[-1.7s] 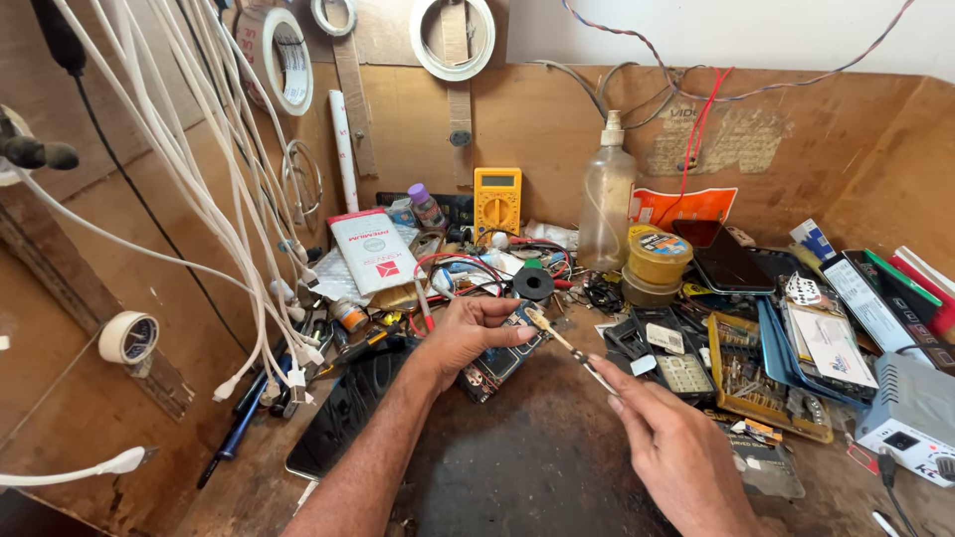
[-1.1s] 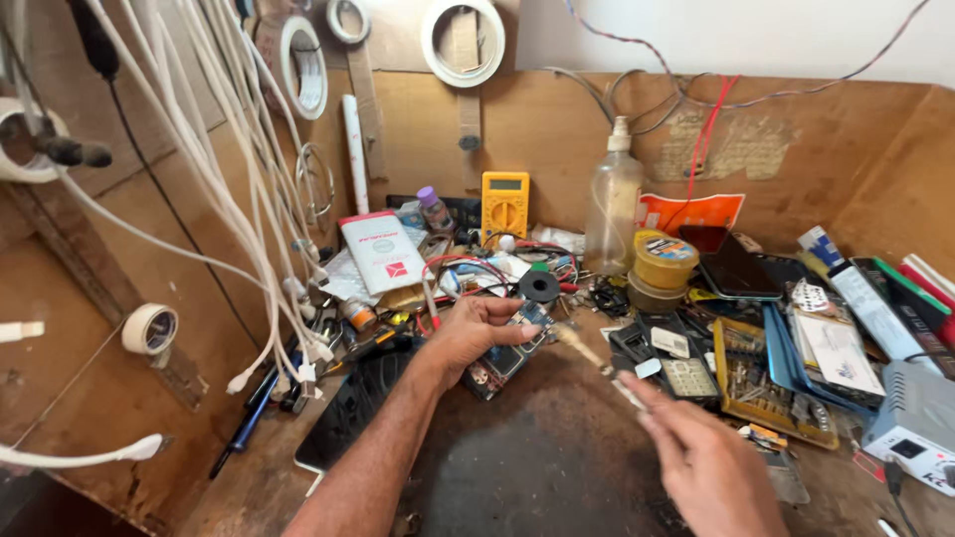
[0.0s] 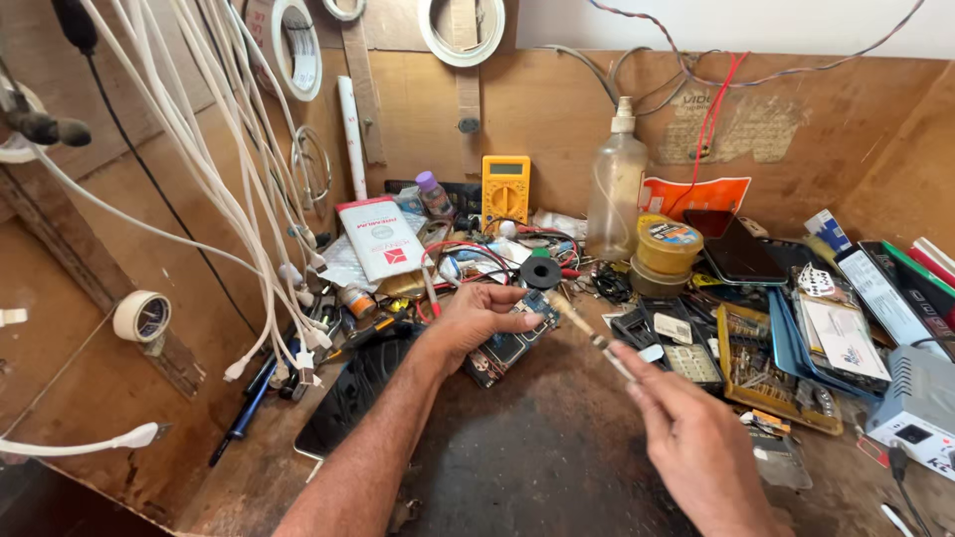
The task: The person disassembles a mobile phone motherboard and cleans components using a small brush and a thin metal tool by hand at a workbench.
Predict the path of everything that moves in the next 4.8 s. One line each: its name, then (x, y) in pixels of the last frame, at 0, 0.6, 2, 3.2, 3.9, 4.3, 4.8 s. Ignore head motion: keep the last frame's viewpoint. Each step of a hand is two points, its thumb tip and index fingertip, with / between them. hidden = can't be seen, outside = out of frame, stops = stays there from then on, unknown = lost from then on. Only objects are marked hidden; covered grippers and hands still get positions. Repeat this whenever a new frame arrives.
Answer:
small cleaning toothbrush: (600, 340) (587, 347) (592, 354) (584, 353) (594, 350) (583, 350) (611, 352)
right hand: (631, 391)/(620, 348) (622, 394)/(605, 346) (628, 404)/(610, 354) (601, 385)/(595, 346) (611, 378)/(606, 348) (602, 383)/(594, 347) (635, 390)/(627, 353)

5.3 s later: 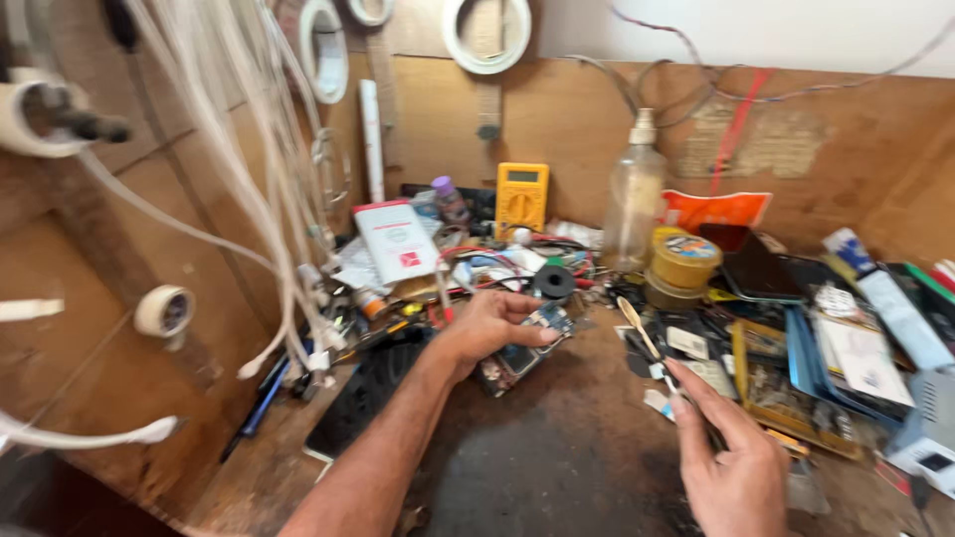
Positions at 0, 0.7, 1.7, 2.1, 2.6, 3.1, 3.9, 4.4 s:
phone motherboard: (521, 354) (522, 357) (537, 363) (533, 357) (547, 369) (551, 369) (528, 382) (513, 390)
small cleaning toothbrush: (657, 358) (651, 356) (628, 339) (629, 352) (618, 345) (633, 376) stops
yellow flux tub: (683, 267) (683, 267) (683, 267) (683, 267) (683, 267) (683, 267) (701, 272) (706, 258)
round tub lid with printed label: (691, 249) (691, 249) (691, 249) (691, 249) (691, 249) (691, 249) (710, 253) (715, 242)
left hand: (549, 342)/(554, 314) (551, 344)/(564, 312) (572, 390)/(572, 331) (558, 383)/(557, 321) (558, 384)/(544, 331) (562, 380)/(542, 329) (674, 289)/(721, 230) (694, 278)/(714, 212)
right hand: (676, 396)/(679, 360) (667, 396)/(675, 372) (635, 363)/(645, 349) (656, 390)/(667, 372) (641, 392)/(648, 377) (701, 403)/(724, 382) (675, 398)/(700, 373) (676, 402)/(696, 382)

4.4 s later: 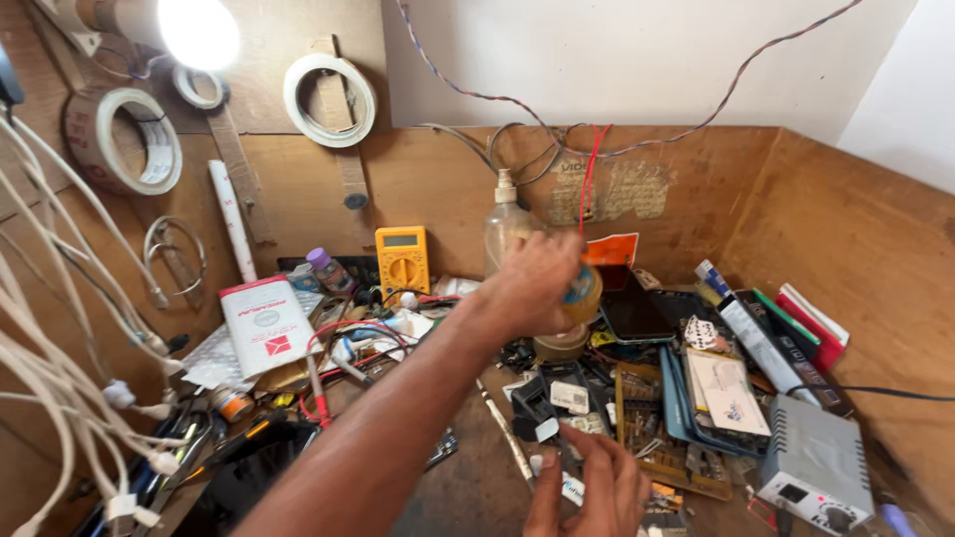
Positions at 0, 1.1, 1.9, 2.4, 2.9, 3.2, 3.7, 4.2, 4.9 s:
yellow flux tub: (576, 298) (487, 428) (468, 406) (476, 395) (462, 387) (439, 384) stops
round tub lid with printed label: (579, 283) (531, 385) (554, 310) (568, 315) stops
thin metal tool with black and yellow handle: (248, 430) (248, 430) (248, 430) (224, 446) (295, 363) (492, 314) (502, 423) (485, 427) (507, 426)
left hand: (564, 322)/(572, 256) (511, 458)/(451, 357) (485, 439)/(430, 369) (495, 423)/(436, 366) (484, 418)/(424, 361) (457, 412)/(400, 358) (440, 420)/(396, 360) stops
right hand: (553, 457)/(570, 433) (504, 410)/(528, 374) (509, 322)/(538, 273) (237, 445)/(222, 430) (304, 433)/(277, 404) (502, 349)/(489, 324) (479, 435)/(498, 408) (465, 446)/(471, 422) (512, 443)/(506, 432)

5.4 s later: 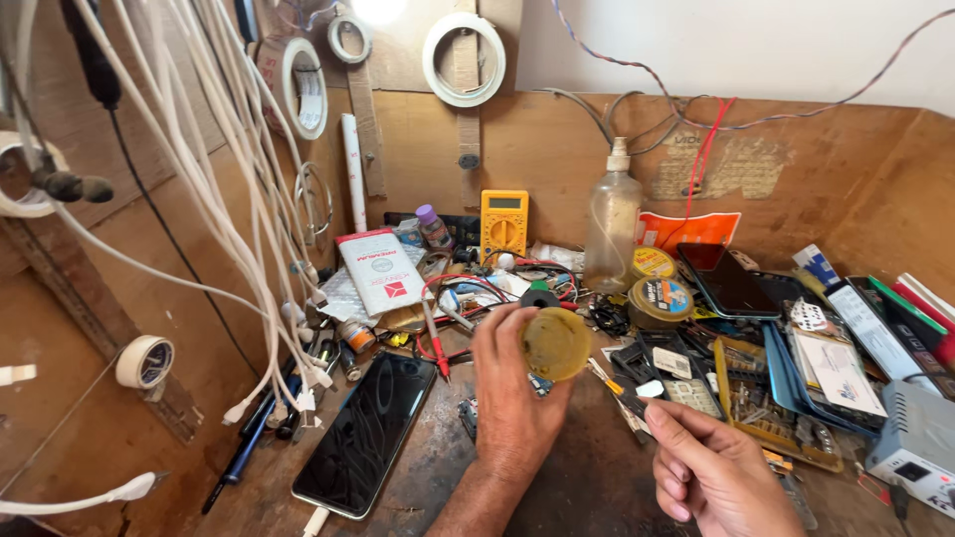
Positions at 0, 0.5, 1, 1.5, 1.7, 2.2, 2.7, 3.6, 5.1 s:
phone motherboard: (470, 416) (470, 416) (528, 396) stops
yellow flux tub: (555, 343) (598, 323) stops
thin metal tool with black and yellow handle: (634, 404) (707, 412) (631, 429) (626, 407) (621, 404) (621, 398) (619, 397) (611, 401) (608, 398)
left hand: (569, 369)/(528, 308) (615, 353)/(577, 291) (533, 386)/(524, 358) (534, 402)/(518, 363) (543, 381)/(533, 355) (548, 365)/(537, 351) stops
right hand: (660, 420)/(640, 413) (735, 428)/(713, 427) (648, 438)/(640, 425) (620, 405)/(620, 389) (624, 402)/(621, 387) (616, 404)/(624, 385) (614, 403)/(622, 381) (606, 409)/(609, 385) (612, 410)/(617, 387)

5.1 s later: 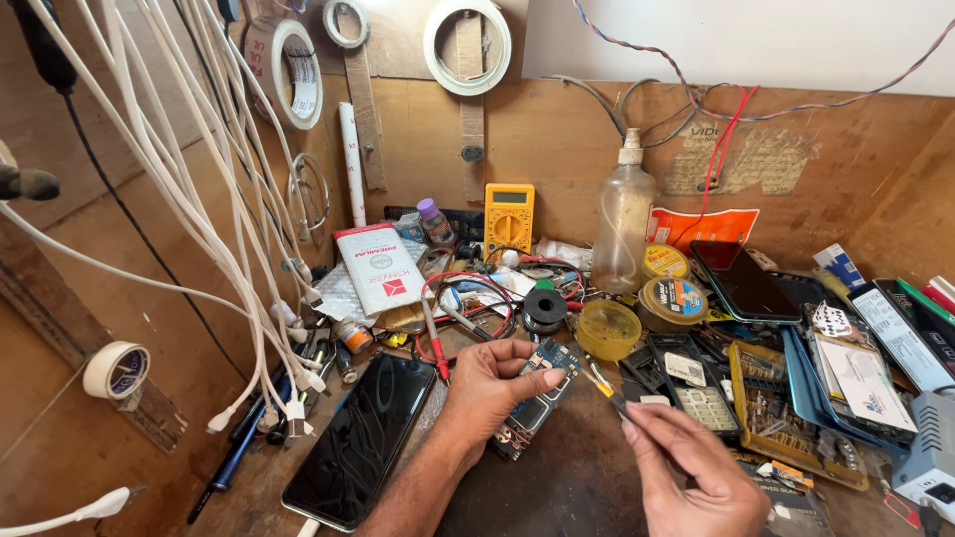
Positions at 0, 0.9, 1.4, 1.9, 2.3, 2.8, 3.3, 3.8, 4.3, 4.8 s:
phone motherboard: (533, 403) (514, 369) stops
thin metal tool with black and yellow handle: (627, 413) (604, 374) (603, 383) (614, 387) (603, 392) (605, 385) (613, 384) (602, 385) (615, 383) (599, 382)
left hand: (558, 379)/(551, 361) (541, 348)/(532, 327) (542, 349)/(536, 329) stops
right hand: (630, 427)/(636, 401) (596, 378)/(598, 356) (601, 386)/(600, 367) (614, 393)/(615, 372) (600, 394)/(599, 374) (606, 391)/(607, 369) (616, 384)/(616, 371) (604, 384)/(605, 369) (613, 386)/(619, 367) (598, 387)/(599, 369)

